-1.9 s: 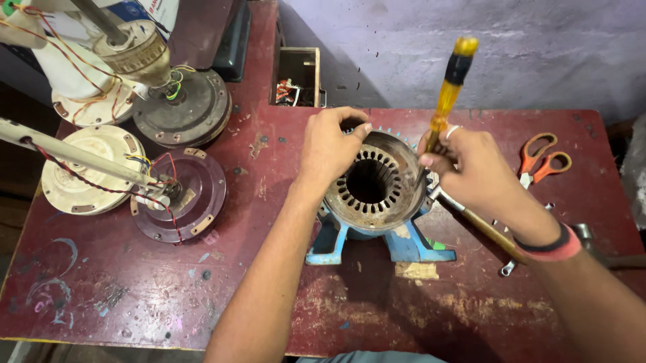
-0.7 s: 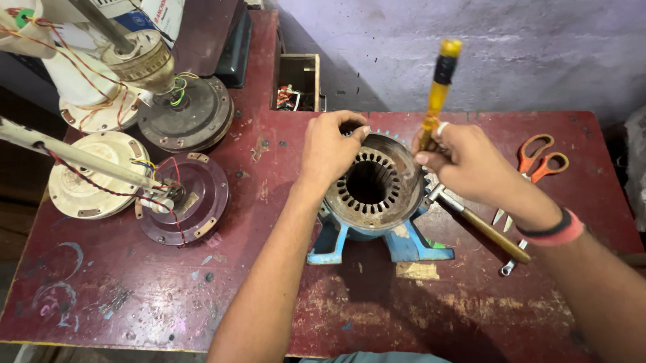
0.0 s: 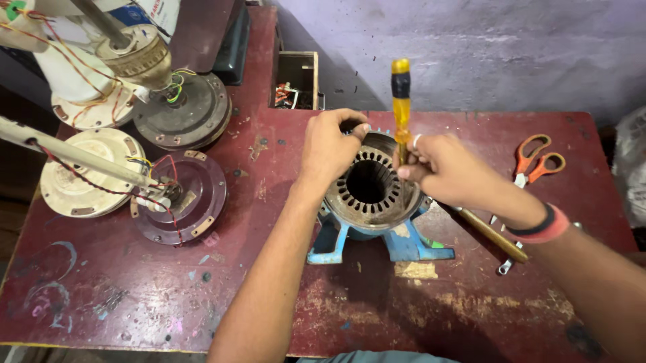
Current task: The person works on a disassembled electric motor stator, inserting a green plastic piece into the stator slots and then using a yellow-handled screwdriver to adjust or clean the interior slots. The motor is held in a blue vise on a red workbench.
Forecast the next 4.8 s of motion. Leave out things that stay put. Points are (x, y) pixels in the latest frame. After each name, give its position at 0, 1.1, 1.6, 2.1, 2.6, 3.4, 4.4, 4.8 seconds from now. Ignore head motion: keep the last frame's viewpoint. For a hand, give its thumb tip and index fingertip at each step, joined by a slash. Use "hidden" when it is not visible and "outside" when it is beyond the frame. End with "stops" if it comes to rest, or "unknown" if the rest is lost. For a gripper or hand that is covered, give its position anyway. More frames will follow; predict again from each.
yellow-handled screwdriver: (402, 133) (423, 129) (434, 129) (422, 134) (428, 135) (429, 124) (414, 127) (416, 134)
right hand: (409, 171)/(406, 166) (410, 166)/(406, 159) (416, 168)/(413, 163) (408, 178)/(408, 169) (413, 175)/(412, 172) (414, 166)/(411, 160) (411, 159)/(413, 155) (408, 170)/(407, 164)

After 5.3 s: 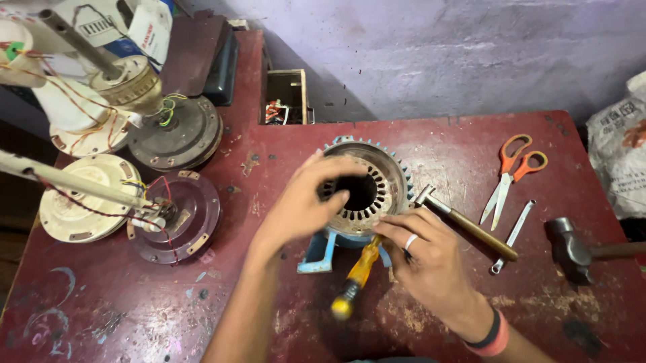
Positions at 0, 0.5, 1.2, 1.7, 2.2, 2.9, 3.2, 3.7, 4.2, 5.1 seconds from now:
yellow-handled screwdriver: (369, 254) (327, 237) (315, 237) (330, 235) (341, 245) (360, 261) (368, 259) (361, 248) (365, 165) (381, 111)
small grey sandpaper piece: hidden (418, 229) (411, 231) (406, 232) (409, 227) (405, 228) (405, 227) (407, 226) hidden hidden
left hand: (345, 196)/(361, 169) (342, 242)/(347, 227) (330, 240)/(335, 229) (336, 244)/(347, 237) (354, 253)/(358, 242) (370, 261)/(374, 249) (377, 267)/(381, 248) (375, 246)/(379, 232) (384, 171)/(381, 159) (339, 146)/(346, 129)
right hand: (388, 239)/(377, 223) (394, 216)/(393, 207) (406, 224)/(410, 211) (411, 214)/(417, 178) (413, 217)/(405, 189) (413, 215)/(407, 191) (413, 215)/(406, 192) (412, 214)/(407, 193) (378, 199)/(391, 167) (381, 144)/(382, 108)

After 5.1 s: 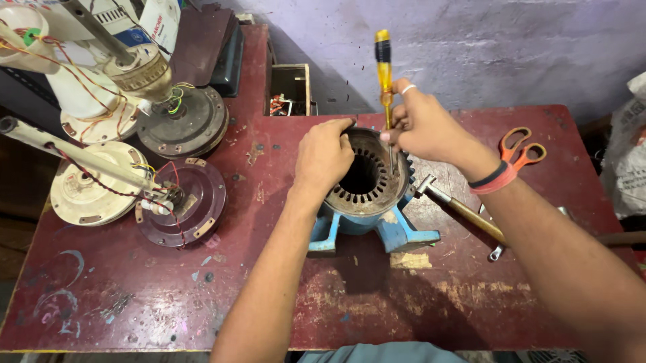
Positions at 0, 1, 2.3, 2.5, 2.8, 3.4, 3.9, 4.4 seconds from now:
yellow-handled screwdriver: (387, 103) (355, 118) (338, 130) (340, 126) (343, 126) (337, 131) (329, 188) (342, 200)
left hand: (345, 136)/(352, 120) (355, 120)/(336, 105) (341, 126)/(292, 87) (346, 123)/(293, 81) (347, 125)/(293, 85) (334, 121)/(293, 95) (319, 180)/(307, 179) (335, 208)/(332, 195)
right hand: (386, 135)/(387, 100) (370, 143)/(367, 129) (372, 151)/(364, 145) (365, 149)/(364, 141) (369, 148)/(371, 144) (361, 159)/(366, 151) (382, 152)/(377, 145) (449, 183)/(447, 176)

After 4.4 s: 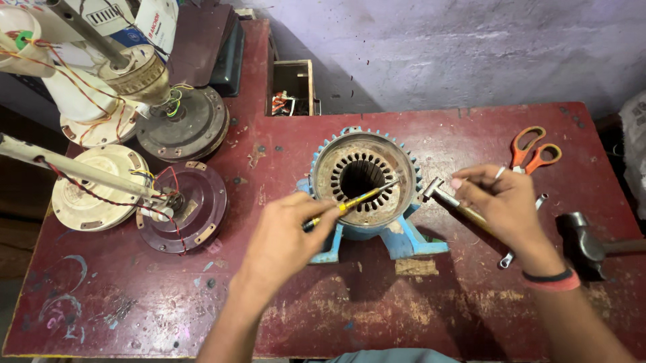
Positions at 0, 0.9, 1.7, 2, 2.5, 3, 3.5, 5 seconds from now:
yellow-handled screwdriver: (345, 206) (337, 160) (337, 159) (344, 138) (360, 130) (389, 100) (368, 67) (397, 217)
small grey sandpaper piece: hidden (419, 216) (421, 216) (419, 215) (421, 216) (415, 213) (467, 256) hidden
left hand: (338, 214)/(334, 200) (326, 163)/(335, 150) (340, 139)/(315, 147) (351, 100)/(332, 114) (374, 90)/(355, 102) (383, 90)/(358, 118) (361, 92)/(348, 100) (389, 243)/(389, 211)
right hand: (457, 184)/(454, 177) (427, 191)/(425, 189) (426, 193)/(424, 188) (425, 193)/(423, 189) (426, 192)/(424, 188) (428, 206)/(422, 204) (448, 238)/(451, 250) (410, 217)/(413, 198)

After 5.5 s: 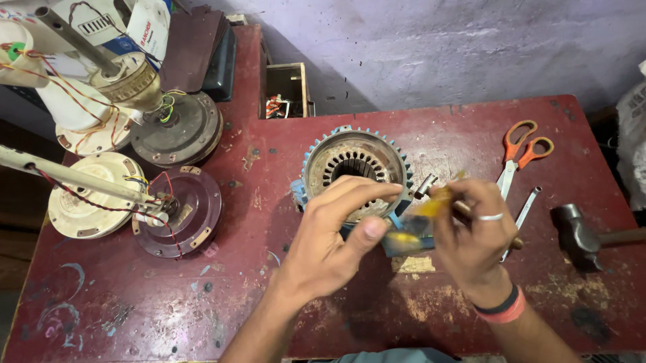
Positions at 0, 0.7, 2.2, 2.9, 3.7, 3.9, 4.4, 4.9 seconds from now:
yellow-handled screwdriver: (434, 207) (418, 232) (413, 223) (419, 216) (424, 218) (418, 205) (424, 212) (422, 200)
left hand: (390, 227)/(392, 188) (337, 151)/(333, 126) stops
right hand: (439, 190)/(454, 181) (401, 213)/(410, 213) (395, 205)/(406, 206) (405, 210)/(407, 198) (404, 203)/(407, 192) (409, 203)/(408, 192) (407, 200)/(407, 187) (406, 189)/(410, 180)

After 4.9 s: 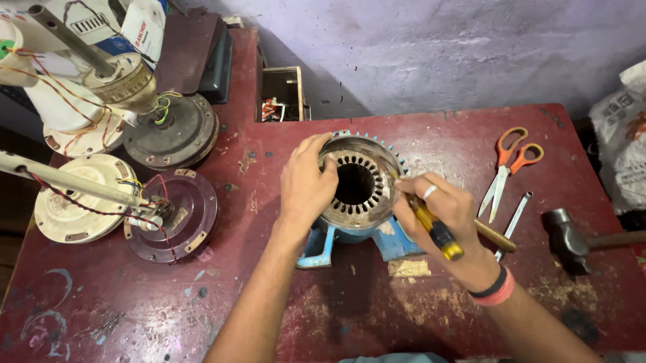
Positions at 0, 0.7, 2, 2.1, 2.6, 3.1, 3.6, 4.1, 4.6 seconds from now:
yellow-handled screwdriver: (417, 207) (420, 202) (418, 215) (425, 222) (429, 222) (416, 222) (416, 218) (425, 205) (426, 196)
right hand: (401, 196)/(404, 187) (404, 194)/(405, 185) (405, 206)/(409, 198) (410, 213)/(415, 203) (416, 212)/(416, 204) (401, 212)/(406, 203) (396, 206)/(402, 196) (405, 193)/(406, 187) (404, 190)/(408, 181)

